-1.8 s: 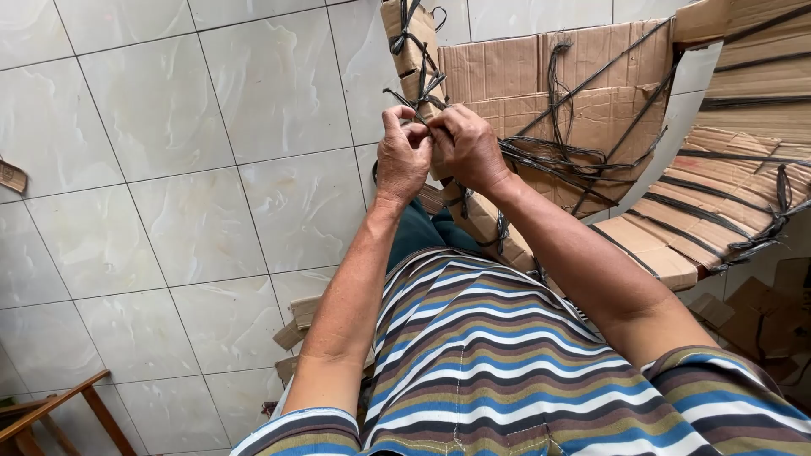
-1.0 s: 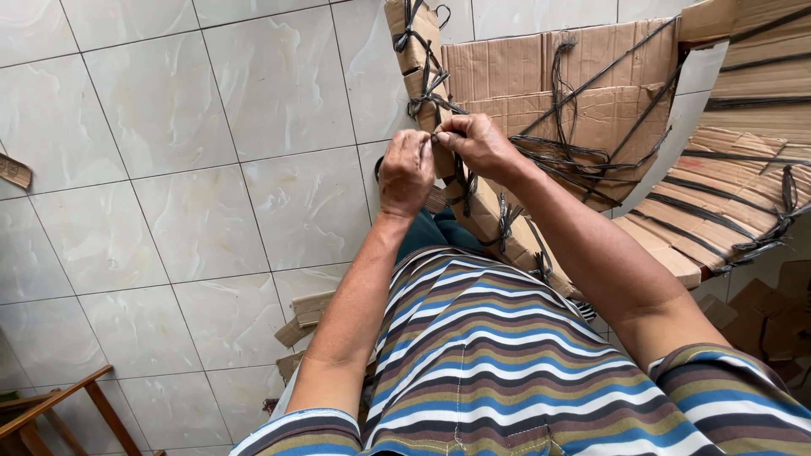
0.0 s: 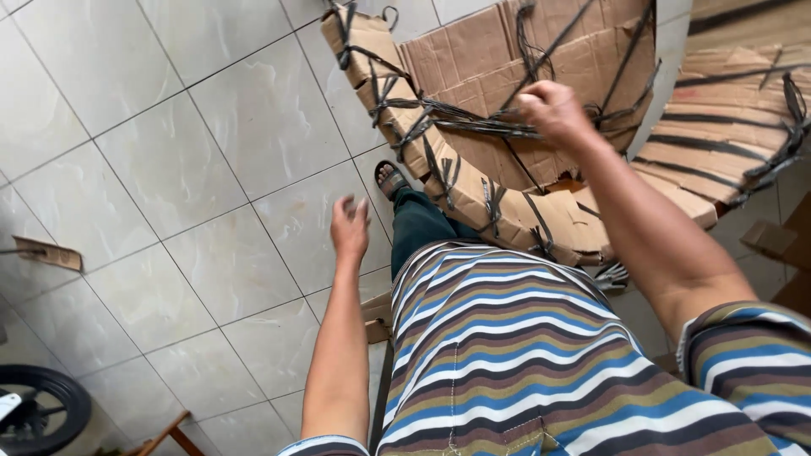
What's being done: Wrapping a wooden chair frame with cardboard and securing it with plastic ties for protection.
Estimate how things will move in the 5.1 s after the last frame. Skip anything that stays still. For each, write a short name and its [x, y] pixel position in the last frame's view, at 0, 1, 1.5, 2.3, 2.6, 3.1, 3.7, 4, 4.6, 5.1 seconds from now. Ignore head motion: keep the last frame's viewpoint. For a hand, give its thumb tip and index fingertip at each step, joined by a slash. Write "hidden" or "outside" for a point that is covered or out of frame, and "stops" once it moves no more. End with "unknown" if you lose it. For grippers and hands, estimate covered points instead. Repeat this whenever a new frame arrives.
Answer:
cardboard-wrapped wooden chair: [545, 127] [571, 141] [548, 137] [565, 142] [559, 122] [559, 101] [557, 105] [560, 110] stops
black plastic tie: hidden hidden hidden hidden hidden hidden [543, 123] [579, 104] [666, 74] [640, 159]
left hand: [364, 200]/[354, 197] [394, 190]/[395, 186] unknown
right hand: [521, 97]/[517, 102] [633, 189]/[625, 184] [611, 194]/[609, 189] [613, 193]/[609, 189] [602, 203]/[597, 201] [555, 162]/[550, 150] [554, 138]/[554, 143] [589, 107]/[583, 101] [693, 78]/[688, 58] [680, 179]/[664, 160]

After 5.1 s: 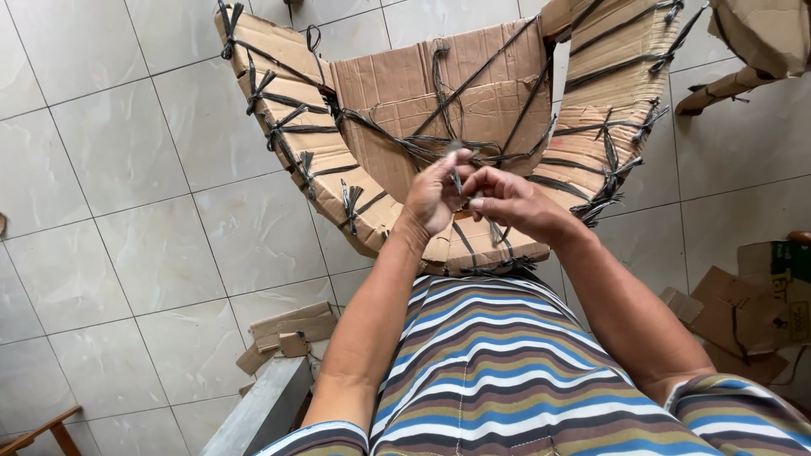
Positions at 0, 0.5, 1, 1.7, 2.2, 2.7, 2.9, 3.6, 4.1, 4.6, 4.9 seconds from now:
black plastic tie: [459, 184] [486, 198] [524, 185] [470, 159] [433, 131] [382, 159] [375, 167] [318, 205] [297, 211] [318, 188] [317, 199]
left hand: [448, 151]/[464, 156] [400, 162]/[406, 169] [401, 168]/[407, 173] [453, 182]/[469, 188] [278, 202]/[289, 194] [346, 218]/[352, 220] [345, 201]/[354, 206] [288, 217]/[302, 215] [291, 204]/[302, 203] [312, 192]/[318, 187] [324, 197]/[331, 194]
right hand: [475, 202]/[466, 184] [585, 197]/[570, 184] [673, 166]/[674, 153] [473, 204]/[456, 183] [453, 142]/[443, 137] [388, 175]/[386, 177] [376, 179]/[377, 185] [388, 156]/[396, 166] [332, 177]/[342, 176] [331, 203]/[342, 202] [317, 199]/[327, 200]

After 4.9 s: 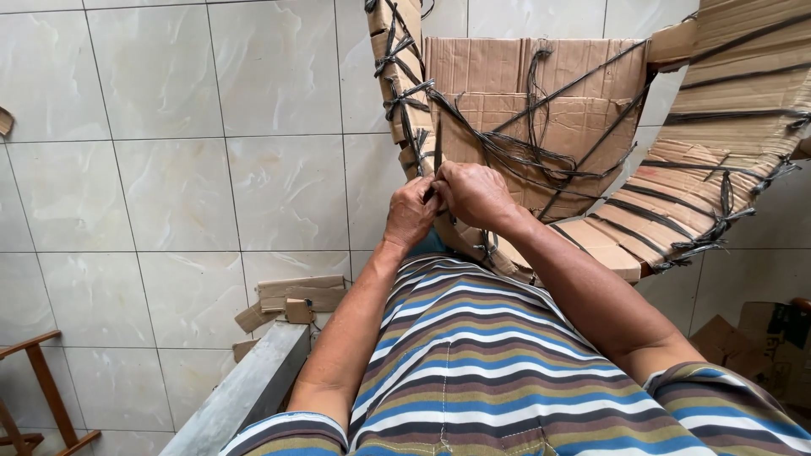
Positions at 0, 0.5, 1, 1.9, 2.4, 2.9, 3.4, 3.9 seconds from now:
black plastic tie: [433, 184] [437, 177] [420, 184] [433, 185] [453, 172] [428, 178] [431, 171] [428, 170]
left hand: [439, 182]/[443, 181] [434, 176]/[438, 190] [414, 169]/[424, 197] [434, 195]/[427, 210] [424, 189]/[424, 204] [440, 182]/[441, 182] [432, 177]/[433, 182] [427, 182]/[410, 167]
right hand: [440, 184]/[447, 187] [439, 169]/[428, 159] [432, 190]/[426, 186] [431, 188]/[430, 188] [492, 167]/[493, 168] [436, 171]/[436, 175] [438, 175]/[432, 174] [432, 176]/[434, 171]

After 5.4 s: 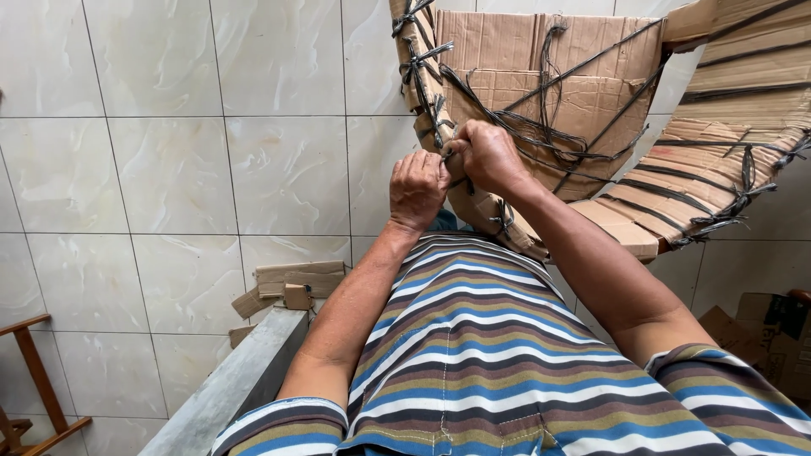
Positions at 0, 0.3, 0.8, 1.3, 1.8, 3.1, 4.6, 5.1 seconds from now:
black plastic tie: [447, 157] [456, 153] [450, 139] stops
left hand: [440, 163]/[436, 168] [432, 169]/[426, 164] [446, 131]/[406, 119] [439, 131]/[409, 119] [446, 125]/[417, 112] [579, 204]/[581, 202] [459, 158]/[477, 156] [546, 172]/[550, 176]
right hand: [454, 144]/[460, 147] [483, 138]/[486, 142] [524, 202]/[513, 202] [543, 183]/[538, 176] [551, 176]/[542, 161] [608, 178]/[589, 151] [667, 174]/[654, 188] [640, 192]/[653, 147]

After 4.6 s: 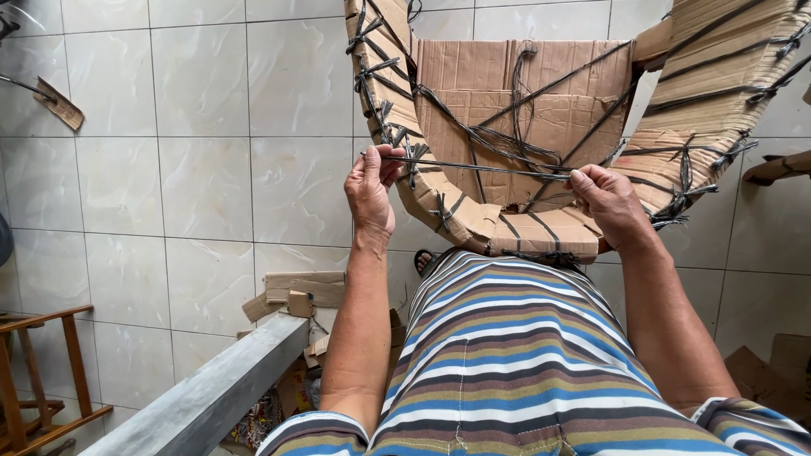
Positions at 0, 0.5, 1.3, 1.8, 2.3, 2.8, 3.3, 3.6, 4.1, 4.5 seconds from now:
black plastic tie: [482, 167] [484, 176] [493, 181] [514, 153] [478, 185] [473, 196] [477, 191] [485, 215] [474, 234] [468, 244]
left hand: [370, 147]/[389, 147] [441, 159]/[449, 164] [417, 199]/[424, 202] [411, 227]/[418, 232] [436, 250]/[438, 256] [450, 251]/[451, 257] [442, 256]/[446, 266] [452, 266]/[458, 276] [456, 239]/[467, 243] [476, 236]/[478, 232]
right hand: [574, 170]/[567, 184] [540, 183]/[550, 142] [551, 162]/[551, 170] [524, 160]/[522, 159] [485, 198]/[485, 203] [482, 197]/[476, 203] [492, 191]/[499, 195] [497, 214]/[503, 220] [483, 231]/[491, 229] [469, 241]/[480, 235]

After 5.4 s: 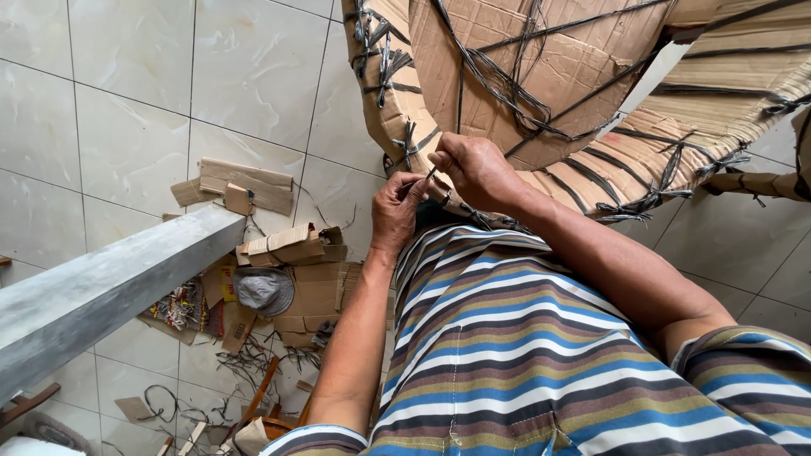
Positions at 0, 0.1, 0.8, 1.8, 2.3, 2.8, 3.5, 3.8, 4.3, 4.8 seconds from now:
black plastic tie: [428, 175] [433, 175] [429, 173] [418, 190] [424, 189] [426, 184] [431, 170] [450, 162] [437, 160] [429, 170]
left hand: [427, 177]/[428, 179] [430, 177]/[430, 177] [424, 170]/[427, 175] [402, 165]/[413, 172] [433, 192]/[422, 184] [427, 187]/[424, 188] [409, 199]/[407, 202] [428, 180]/[434, 187] [440, 168]/[438, 172] [426, 164]/[427, 166]
right hand: [433, 156]/[443, 165] [443, 152]/[450, 165] [432, 180]/[433, 161] [432, 195]/[434, 188] [427, 184]/[428, 190] [428, 177]/[431, 180] [450, 152]/[459, 154] [469, 143]/[474, 151] [442, 130]/[439, 139] [431, 166]/[432, 165]

